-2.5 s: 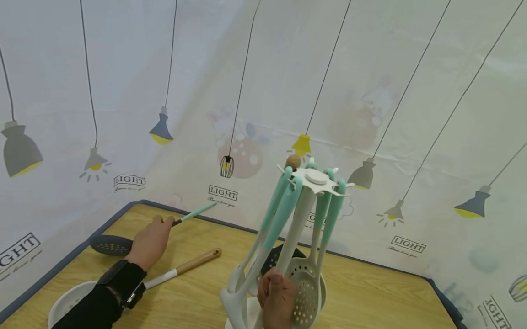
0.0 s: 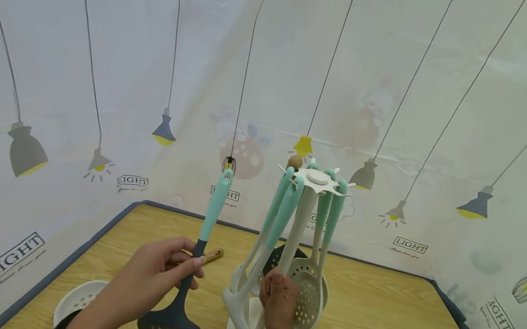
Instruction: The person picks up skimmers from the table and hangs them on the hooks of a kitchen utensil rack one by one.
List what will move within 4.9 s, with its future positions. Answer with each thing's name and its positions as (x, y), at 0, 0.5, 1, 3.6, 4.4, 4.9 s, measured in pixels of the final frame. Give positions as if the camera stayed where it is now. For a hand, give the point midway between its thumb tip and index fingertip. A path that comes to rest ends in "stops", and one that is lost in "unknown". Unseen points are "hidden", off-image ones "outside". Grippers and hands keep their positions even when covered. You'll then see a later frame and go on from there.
dark skimmer with teal handle: (198, 249) (214, 271) (245, 293) (285, 283) (281, 275) (280, 274)
left hand: (209, 253) (220, 277) (246, 295) (289, 289) (284, 284) (274, 290)

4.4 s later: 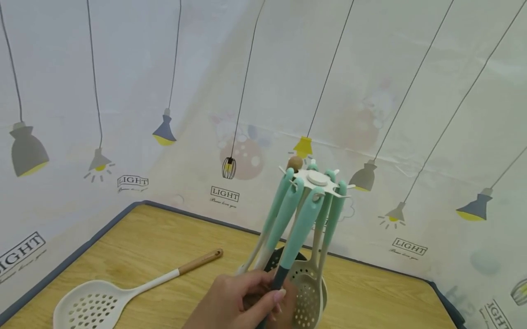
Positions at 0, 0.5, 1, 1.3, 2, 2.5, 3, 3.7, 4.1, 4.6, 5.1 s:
dark skimmer with teal handle: (280, 276) (280, 274) (272, 249) stops
white skimmer with wooden handle: (152, 284) (152, 284) (152, 284) (152, 284) (152, 284) (152, 284) (152, 284) (156, 273) (153, 272) (151, 265) (156, 261)
white utensil rack with hanging utensils: hidden (289, 241) (290, 241) (291, 241) (297, 246) (302, 249) (308, 244) stops
left hand: (284, 284) (273, 290) (217, 263) (193, 264) (167, 271) (163, 274) (163, 275) (161, 278) (158, 277) (159, 272) (170, 268)

